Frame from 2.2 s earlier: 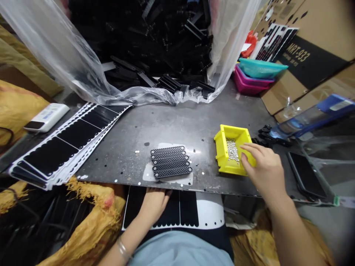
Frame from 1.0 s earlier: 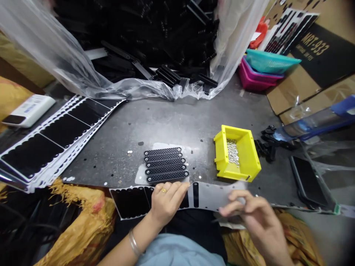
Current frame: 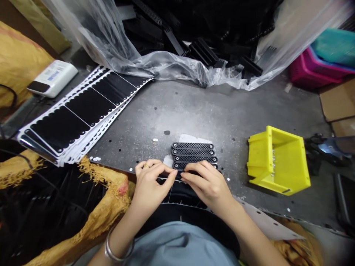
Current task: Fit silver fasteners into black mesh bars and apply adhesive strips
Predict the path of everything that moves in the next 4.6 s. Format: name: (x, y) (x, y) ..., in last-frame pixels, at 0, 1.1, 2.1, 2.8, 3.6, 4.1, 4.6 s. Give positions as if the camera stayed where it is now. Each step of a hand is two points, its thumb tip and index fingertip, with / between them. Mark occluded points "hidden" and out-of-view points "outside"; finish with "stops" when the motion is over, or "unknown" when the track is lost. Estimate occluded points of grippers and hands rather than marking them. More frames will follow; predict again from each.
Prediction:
sheet of black adhesive strips: (194, 198) (221, 199) (210, 201) (198, 197) (198, 197) (205, 201) (211, 209)
black adhesive strip: hidden hidden (210, 207) (198, 168) (192, 166) stops
left hand: (173, 171)/(173, 176) (216, 197)/(221, 194) (207, 190)/(211, 196) (173, 168)/(174, 170) (172, 163)/(172, 167) (188, 184)/(193, 177) (206, 197)/(208, 205)
right hand: (186, 180)/(180, 176) (246, 203)/(235, 200) (217, 200)/(217, 199) (189, 173)/(186, 169) (213, 168)/(209, 166) (229, 192)/(226, 184) (217, 208)/(216, 197)

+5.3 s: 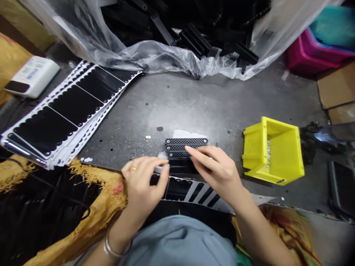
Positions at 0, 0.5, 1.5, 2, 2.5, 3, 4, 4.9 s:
sheet of black adhesive strips: (191, 192) (191, 192) (191, 192) (196, 193) (200, 199) (196, 197) stops
black adhesive strip: (199, 159) (188, 165) (185, 155) (188, 155) stops
black adhesive strip: hidden hidden hidden hidden (202, 209) (268, 185) (182, 149) (185, 148)
left hand: (169, 167)/(170, 166) (166, 166)/(167, 169) (168, 152)/(165, 158) (177, 185)/(176, 182) (190, 192)/(193, 200) (206, 181)/(209, 162) (162, 146)/(165, 150) (163, 146)/(162, 151)
right hand: (199, 162)/(187, 149) (191, 174)/(179, 169) (207, 154)/(202, 153) (227, 189)/(221, 184) (202, 208)/(199, 196) (261, 193)/(272, 183) (175, 153)/(169, 150) (207, 148)/(204, 143)

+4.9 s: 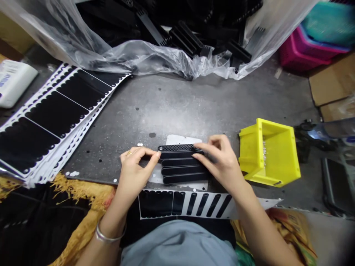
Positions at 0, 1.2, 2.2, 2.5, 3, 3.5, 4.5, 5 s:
sheet of black adhesive strips: (193, 205) (189, 198) (190, 204) (190, 204) (190, 204) (190, 204) (187, 201) (190, 199)
set of black mesh bars: (184, 164) (184, 164) (184, 164) (184, 164) (192, 166) (181, 164) (184, 160) (184, 160)
black adhesive strip: (186, 179) (186, 179) (186, 179) (186, 179) (197, 182) hidden hidden hidden
black adhesive strip: (184, 171) (184, 171) (184, 171) (184, 171) (195, 173) hidden hidden hidden
black adhesive strip: (184, 163) (184, 163) (184, 163) (184, 163) (193, 163) hidden hidden hidden
black adhesive strip: (180, 155) (181, 156) (181, 156) (181, 156) (191, 155) hidden hidden hidden
black adhesive strip: hidden (237, 200) (177, 149) (179, 149) (190, 148) hidden hidden hidden
black adhesive strip: (224, 206) (223, 213) (222, 207) (222, 207) (222, 207) (222, 207) (212, 206) (194, 176)
black adhesive strip: (213, 205) (213, 206) (211, 206) (211, 206) (211, 206) (211, 206) (203, 216) (202, 212)
black adhesive strip: hidden (182, 205) (175, 206) stops
left hand: (157, 155)/(156, 160) (163, 194)/(165, 189) (158, 147)/(159, 151) (157, 146)/(157, 152) (200, 188)/(195, 142) (171, 201)/(141, 142) (208, 198)/(215, 202) (161, 180)/(162, 180)
right hand: (202, 155)/(199, 150) (227, 203)/(229, 193) (194, 148)/(189, 147) (196, 147)/(191, 147) (229, 196)/(239, 157) (175, 186)/(180, 140) (225, 205)/(221, 197) (184, 188)/(177, 181)

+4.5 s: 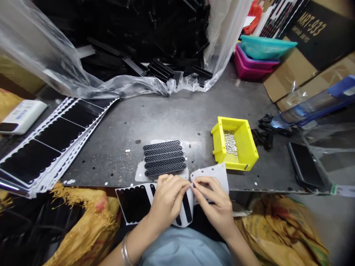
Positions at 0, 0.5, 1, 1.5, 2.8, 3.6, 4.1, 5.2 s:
black adhesive strip: (197, 199) (176, 172) (169, 173) (165, 173) stops
black adhesive strip: (187, 208) (185, 204) (183, 198) (181, 193) (181, 193) (196, 200) (177, 168) (162, 165)
black adhesive strip: (176, 194) (176, 194) (176, 194) (176, 194) (176, 194) (186, 200) (178, 199) (178, 199)
black adhesive strip: (166, 195) (166, 195) (166, 195) (166, 195) (166, 195) (177, 200) hidden (161, 196)
left hand: (183, 185)/(190, 188) (144, 176)/(145, 176) (143, 175)/(147, 177) (145, 172)/(146, 177) (145, 171)/(144, 177) (172, 192)/(180, 188) (162, 187)/(164, 186) (146, 166)/(144, 172)
right hand: (200, 190)/(194, 183) (161, 178)/(155, 172) (151, 178)/(146, 174) (169, 173)/(165, 167) (177, 168)/(173, 168) (193, 198)/(185, 193) (178, 172)/(171, 160) (179, 161)/(174, 160)

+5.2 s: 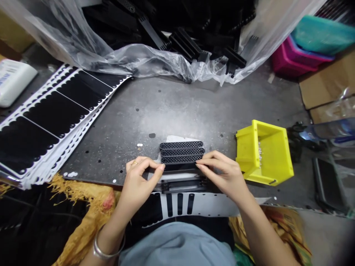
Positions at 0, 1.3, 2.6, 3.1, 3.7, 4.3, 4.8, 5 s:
sheet of black adhesive strips: (189, 204) (200, 215) (186, 198) (193, 204) (197, 212) (192, 203) stops
black adhesive strip: (191, 202) (200, 219) (180, 159) (184, 161) stops
black adhesive strip: (180, 204) (194, 235) (180, 198) (187, 204) (191, 210) (184, 156) (178, 154) (179, 152)
black adhesive strip: (169, 205) (169, 205) (169, 205) (175, 202) (185, 225) (177, 203) stops
left hand: (162, 166)/(158, 172) (197, 206)/(199, 212) (161, 159)/(159, 165) (171, 193)/(169, 190) (180, 201)/(183, 205) (158, 161)/(161, 161) (161, 152)/(161, 157) (161, 152)/(160, 158)
right hand: (204, 167)/(198, 165) (211, 211)/(207, 204) (198, 160)/(194, 158) (203, 198)/(197, 192) (192, 211)/(187, 201) (183, 160)/(175, 150) (174, 158)/(169, 154) (195, 153)/(191, 151)

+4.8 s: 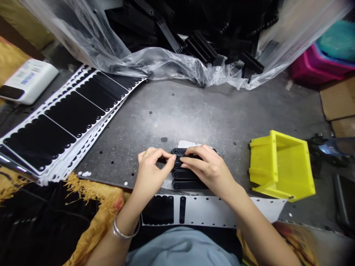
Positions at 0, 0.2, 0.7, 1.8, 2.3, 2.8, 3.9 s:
sheet of black adhesive strips: (199, 211) (199, 211) (199, 211) (229, 254) (247, 260) (225, 231) (200, 224)
black adhesive strip: (192, 161) (193, 159) (199, 164) stops
black adhesive strip: (183, 210) (183, 210) (183, 210) (239, 264) (292, 264) outside (188, 160)
left hand: (172, 157)/(172, 162) (173, 157)/(171, 164) (171, 185)/(169, 184) (182, 217)/(185, 216) (216, 258)/(197, 205) (186, 229)/(184, 205) (167, 156)/(172, 155)
right hand: (187, 165)/(182, 160) (209, 161)/(204, 158) (226, 194)/(221, 188) (275, 257)/(269, 243) unknown

